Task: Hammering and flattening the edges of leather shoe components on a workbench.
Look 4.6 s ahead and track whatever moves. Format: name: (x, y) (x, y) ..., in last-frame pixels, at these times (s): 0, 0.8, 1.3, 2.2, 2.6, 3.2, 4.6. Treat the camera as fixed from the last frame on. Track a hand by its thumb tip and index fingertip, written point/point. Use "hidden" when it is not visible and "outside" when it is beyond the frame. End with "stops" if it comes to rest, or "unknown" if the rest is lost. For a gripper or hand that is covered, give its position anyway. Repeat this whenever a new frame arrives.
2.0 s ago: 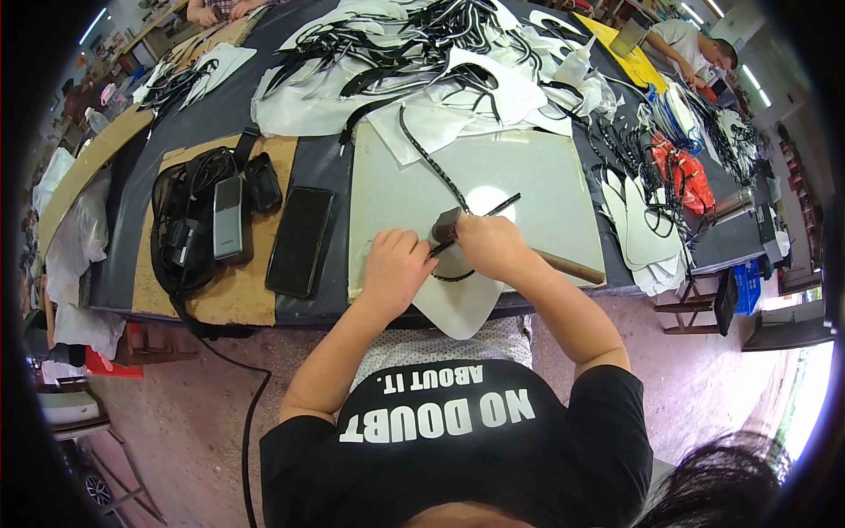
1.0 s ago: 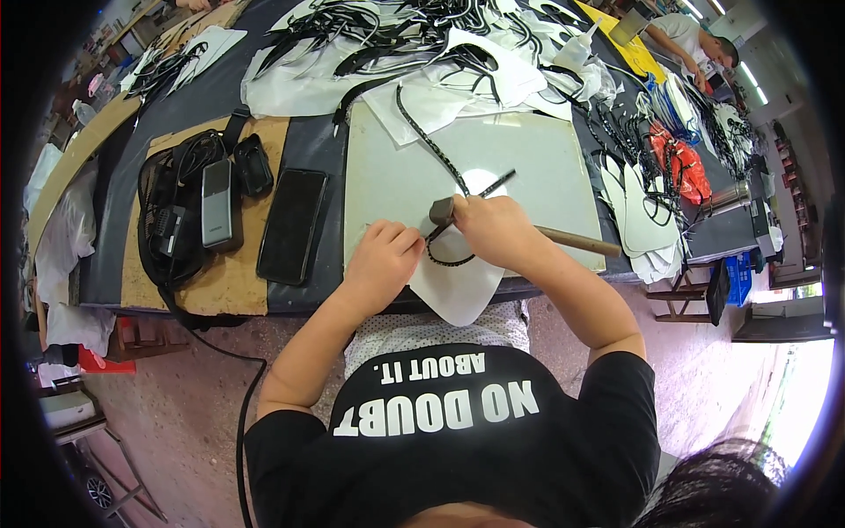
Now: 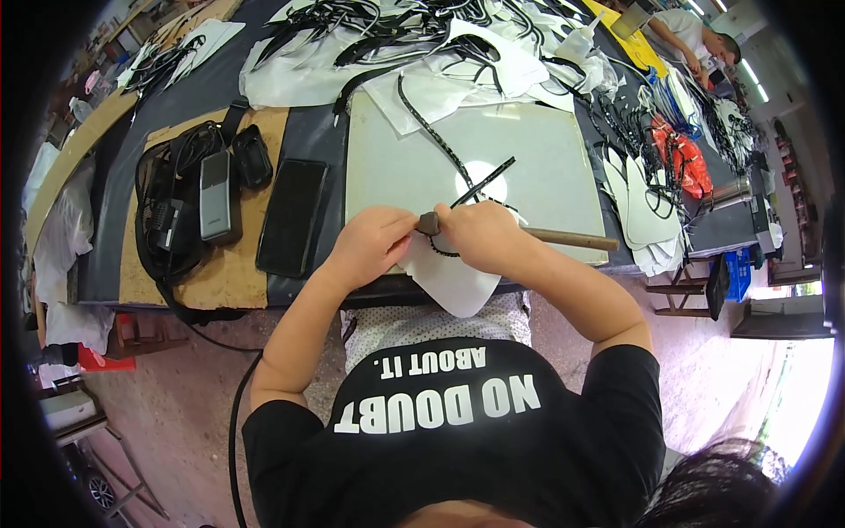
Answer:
hammer with wooden handle: (515, 234) (518, 233) (515, 222) (505, 237) (499, 231) (488, 221) (482, 196)
left hand: (409, 242)/(413, 228) (402, 242)/(412, 232) (400, 245)/(409, 232) (392, 240)/(397, 219) (390, 243)/(394, 221) (384, 246)/(391, 228) (377, 244)/(382, 228)
right hand: (451, 232)/(454, 224) (466, 226)/(463, 213) (468, 220)/(465, 208) (457, 234)/(453, 223) (450, 225)/(448, 213) (445, 222)/(436, 209) (426, 204)/(420, 192)

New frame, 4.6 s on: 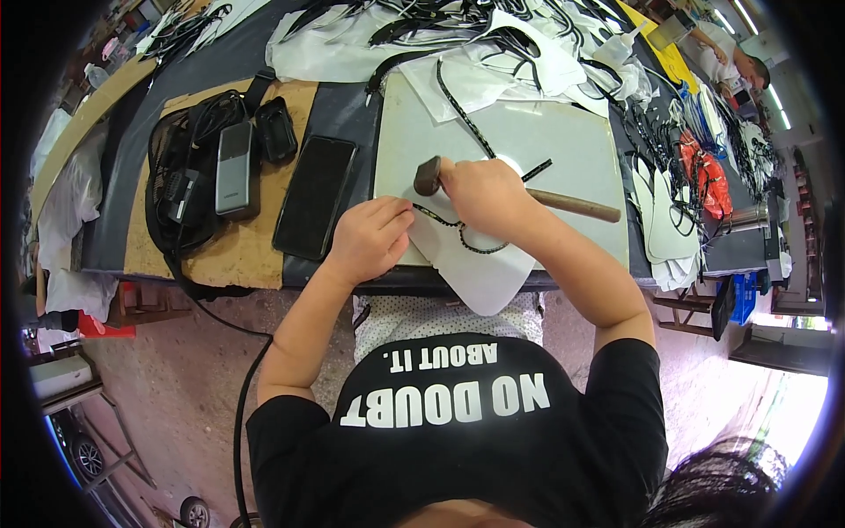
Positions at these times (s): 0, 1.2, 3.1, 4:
hammer with wooden handle: (515, 194) (553, 249) (548, 241) (547, 259)
left hand: (403, 232)/(410, 216) (447, 274)/(447, 249) (442, 290)/(451, 267) (446, 287)/(457, 264)
right hand: (458, 196)/(452, 183) (508, 238)/(513, 232) (496, 239)/(491, 225) (493, 254)/(492, 237)

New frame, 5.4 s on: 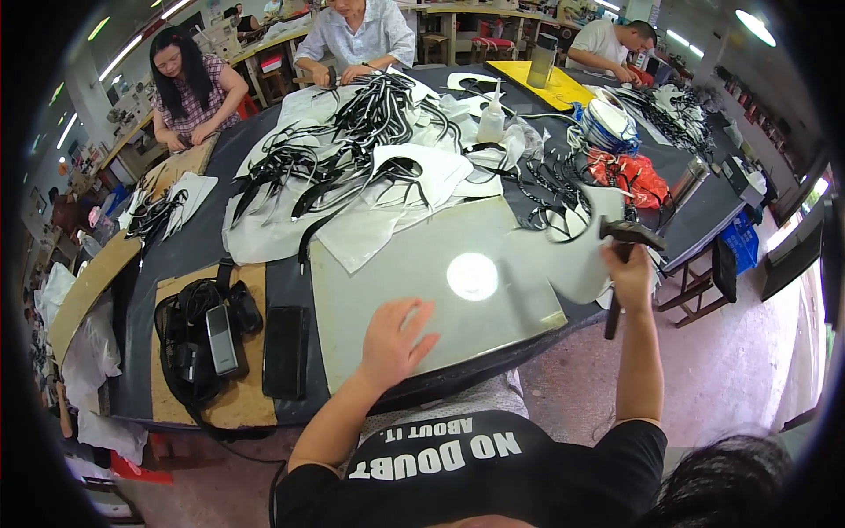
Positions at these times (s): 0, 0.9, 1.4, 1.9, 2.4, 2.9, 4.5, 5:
hammer with wooden handle: (621, 271) (533, 288) stops
white leather shoe upper with black trim: (584, 251) (604, 255) stops
white leather shoe upper with black trim and strap: hidden hidden hidden hidden hidden hidden (364, 359) (384, 373)
bunch of white leather uppers with black straps: (420, 174) (420, 174) (421, 171) (424, 170) (380, 231) (386, 226) stops
left hand: (433, 334)/(428, 303) (417, 181)/(415, 190) (406, 189)/(380, 188) (414, 184)/(399, 179) (306, 235)/(306, 223) (491, 210)/(489, 191) (431, 386)/(419, 346) (369, 350)/(364, 327)
right hand: (599, 252)/(604, 247) (500, 287)/(502, 275) (498, 286)/(500, 273) (502, 283)/(500, 270) (498, 284)/(500, 270) (499, 287)/(501, 272) (503, 281)/(505, 262) (506, 280)/(507, 262)

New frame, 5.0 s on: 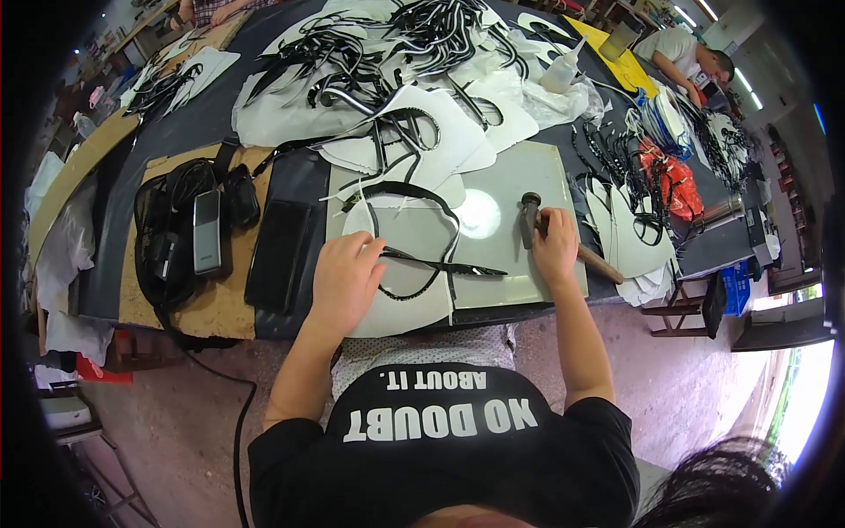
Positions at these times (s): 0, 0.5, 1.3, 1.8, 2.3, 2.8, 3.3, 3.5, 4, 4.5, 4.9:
hammer with wooden handle: (565, 246) (563, 245) (554, 319) (565, 327) (560, 326) (564, 316) (562, 303) (561, 307) (549, 303) (556, 307) (549, 294)
white leather shoe upper with black trim and strap: (392, 301) (366, 287) (369, 288) stops
left hand: (379, 270)/(382, 243) (425, 293)/(437, 280) (460, 308)/(464, 302) (476, 290)/(485, 279) (472, 291)/(486, 284) (466, 293)/(483, 284) (462, 287)/(473, 282) (461, 291)/(476, 284) (451, 288)/(468, 283) (448, 280)/(457, 277) (443, 286)/(454, 279)
right hand: (536, 231)/(544, 213) (536, 232)/(542, 214) (517, 305)/(522, 293) (524, 313)/(537, 303) (518, 307)/(530, 303) (518, 293)/(528, 288) (528, 285)/(530, 275) (523, 293)/(522, 282) (518, 284)/(517, 270) (513, 294)/(512, 280) (507, 282)/(507, 267)

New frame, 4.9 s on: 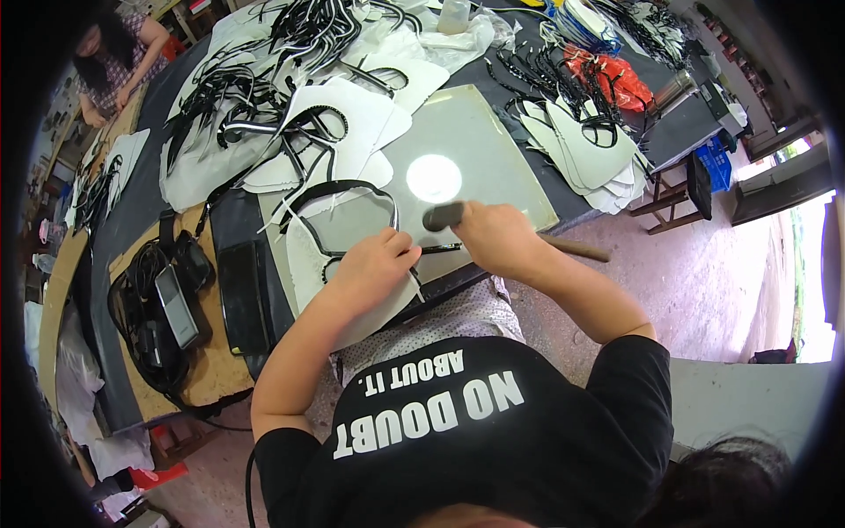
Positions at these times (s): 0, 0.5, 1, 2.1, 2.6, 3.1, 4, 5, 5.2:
hammer with wooden handle: (515, 235) (509, 254) (498, 238) (505, 246) (503, 244) (491, 242) (482, 223) (487, 222) (483, 239)
white leather shoe upper with black trim and strap: (335, 290) (340, 296) (348, 300) (357, 301) (363, 299) (362, 303) stops
left hand: (404, 266)/(413, 256) (398, 266)/(408, 253) (390, 265)/(400, 256) (383, 267)/(395, 257) (382, 268)/(394, 257) (386, 267)/(392, 258) (372, 248)/(371, 241) (377, 256)/(381, 246) (377, 255)/(382, 243)
right hand: (467, 239)/(462, 224) (461, 251)/(457, 238) (457, 232)/(452, 220) (452, 239)/(449, 226) (451, 253)/(439, 241) (444, 234)/(438, 221) (427, 217)/(442, 210) (431, 222)/(433, 211) (429, 240)/(431, 228)

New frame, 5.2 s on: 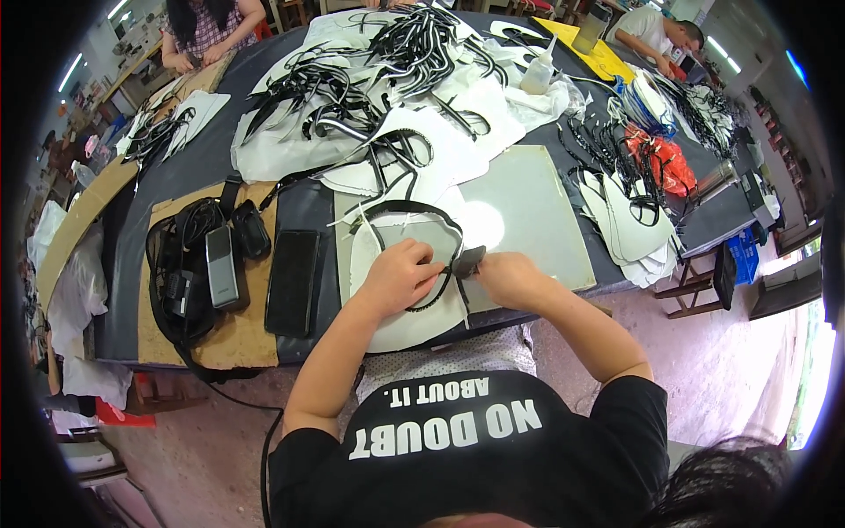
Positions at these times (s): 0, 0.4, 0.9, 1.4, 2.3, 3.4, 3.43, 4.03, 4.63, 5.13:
hammer with wooden handle: (528, 284) (530, 273) (515, 240) (521, 234) (512, 235) (509, 236) (508, 232) (503, 242) stops
left hand: (433, 276)/(440, 266) (431, 273)/(438, 264) (427, 250)/(428, 242) (426, 252)/(425, 247) (419, 263)/(425, 247) (412, 262)/(414, 254) (413, 262)/(414, 254) (406, 268)/(407, 258) (394, 278)/(392, 271) (394, 269)/(395, 263)
right hand: (481, 274)/(485, 264) (481, 269)/(489, 261) (468, 230)/(473, 218) (472, 234)/(467, 228) (464, 239)/(460, 226) (468, 244)/(461, 225) (466, 240)/(461, 223) (458, 247)/(450, 233) stops

